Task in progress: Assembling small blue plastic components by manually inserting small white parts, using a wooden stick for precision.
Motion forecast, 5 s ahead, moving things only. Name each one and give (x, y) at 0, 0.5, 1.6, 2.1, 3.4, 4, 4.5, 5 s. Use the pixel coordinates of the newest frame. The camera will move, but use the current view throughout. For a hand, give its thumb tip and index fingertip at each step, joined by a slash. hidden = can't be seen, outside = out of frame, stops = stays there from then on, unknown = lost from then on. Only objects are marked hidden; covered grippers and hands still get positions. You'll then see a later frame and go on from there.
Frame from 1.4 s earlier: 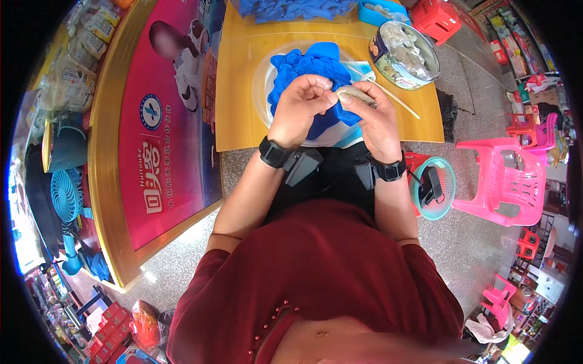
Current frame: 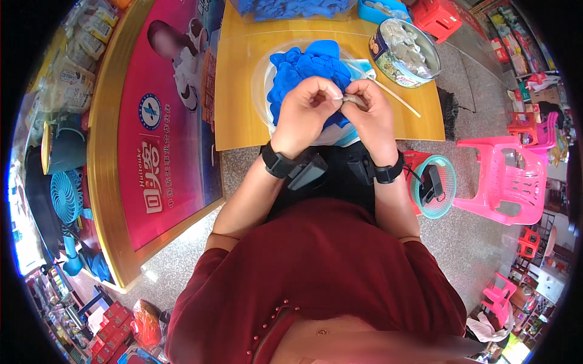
small blue fabric shell: (339, 117) (327, 116) (322, 124) (335, 85) (325, 97) (322, 104) (334, 109) (328, 97)
small grey-white insert: (354, 101) (335, 105) (328, 109) (334, 112) (332, 105) (330, 106) (349, 102) (342, 101)
left hand: (339, 102)/(338, 96) (331, 91)/(329, 84) (318, 75)/(318, 77) (331, 85)/(335, 77) (332, 85)/(338, 75) (322, 78)/(335, 80) (328, 81)/(349, 81) (316, 79)/(340, 73)
right hand: (343, 101)/(347, 92) (337, 102)/(340, 99) (332, 110)/(332, 99) (338, 98)/(342, 85) (328, 109)/(320, 98) (333, 106)/(328, 96) (342, 100)/(346, 89) (325, 109)/(333, 97)

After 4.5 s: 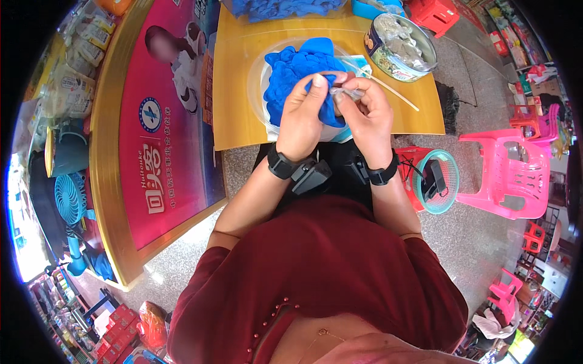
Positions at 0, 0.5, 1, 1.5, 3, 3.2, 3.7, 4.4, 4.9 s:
small blue fabric shell: (328, 105) (322, 93) (321, 95) (308, 92) (339, 82) (330, 89) (336, 81) (333, 89) (335, 93)
small grey-white insert: (343, 97) (336, 97) (328, 97) (321, 98) hidden (334, 96) hidden hidden hidden
left hand: (321, 77)/(342, 76) (309, 75)/(333, 69) (307, 71)/(331, 67) (285, 63)/(310, 57) (331, 90)/(325, 77) (318, 82)/(320, 73) (337, 88)/(339, 75) (339, 94)/(343, 84) (328, 89)/(331, 79)
right hand: (336, 96)/(341, 85) (320, 105)/(328, 93) (323, 110)/(323, 107) (323, 103)/(323, 92) (342, 94)/(342, 85) (348, 97)/(339, 86) (346, 95)/(345, 89) (350, 95)/(345, 94) (332, 108)/(337, 107)

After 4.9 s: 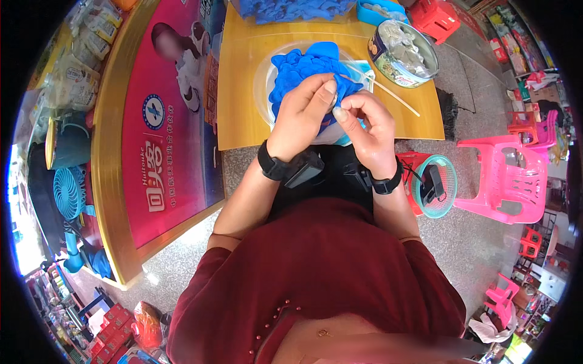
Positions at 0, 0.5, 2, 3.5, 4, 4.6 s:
small blue fabric shell: (341, 96) (344, 98) (345, 114) (344, 104) (317, 111) (343, 96)
small grey-white insert: hidden (333, 103) (344, 105) (356, 99) (325, 106) hidden
left hand: (334, 93)/(337, 83) (349, 107)/(349, 82) (331, 87)/(332, 84) (327, 78)/(335, 78) (314, 78)/(320, 82) (339, 92)/(348, 77)
right hand: (338, 112)/(343, 110) (360, 97)/(360, 90) (337, 120)/(345, 97) (342, 113)/(350, 99) (327, 119)/(327, 104) (331, 113)/(332, 103)

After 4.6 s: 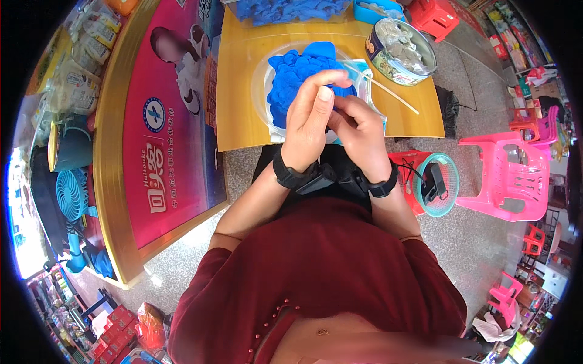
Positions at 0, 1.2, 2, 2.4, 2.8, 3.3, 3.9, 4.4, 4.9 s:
small blue fabric shell: (339, 95) (320, 98) (327, 99) (329, 96) (338, 91) (325, 75) (307, 87) (315, 99) (336, 104)
small grey-white insert: hidden (317, 116) (331, 106) (326, 98) hidden hidden hidden (316, 90) hidden
left hand: (333, 91)/(342, 76) (305, 73)/(327, 71) (328, 107)/(337, 68) (328, 98)/(338, 75) (325, 84)/(335, 66) (325, 70)/(321, 57) (308, 90)/(307, 76) (309, 105)/(310, 84) (325, 108)/(324, 99)
right hand: (328, 112)/(328, 102) (320, 117)/(319, 107) (334, 102)/(327, 102) (344, 98)/(336, 101) (356, 95)/(355, 90) (347, 96)/(343, 77) (325, 103)/(325, 80) (326, 105)/(327, 92) (353, 97)/(351, 90)

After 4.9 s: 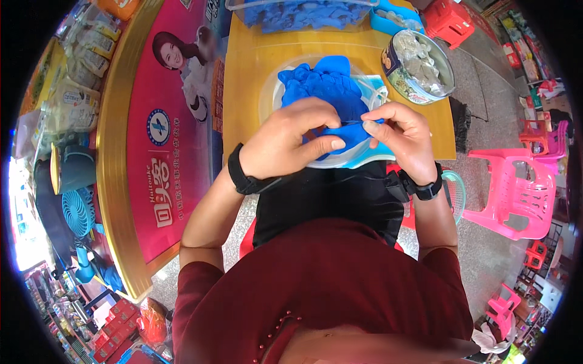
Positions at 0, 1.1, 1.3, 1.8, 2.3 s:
small blue fabric shell: (348, 135) (324, 93) (322, 88) outside outside
left hand: (336, 139)/(336, 129) (322, 77)/(322, 75) (320, 70)/(318, 69) (271, 89)/(276, 81) (267, 102)/(270, 95)
right hand: (366, 128)/(364, 119) (329, 87)/(338, 97) (329, 85)/(330, 84) outside outside

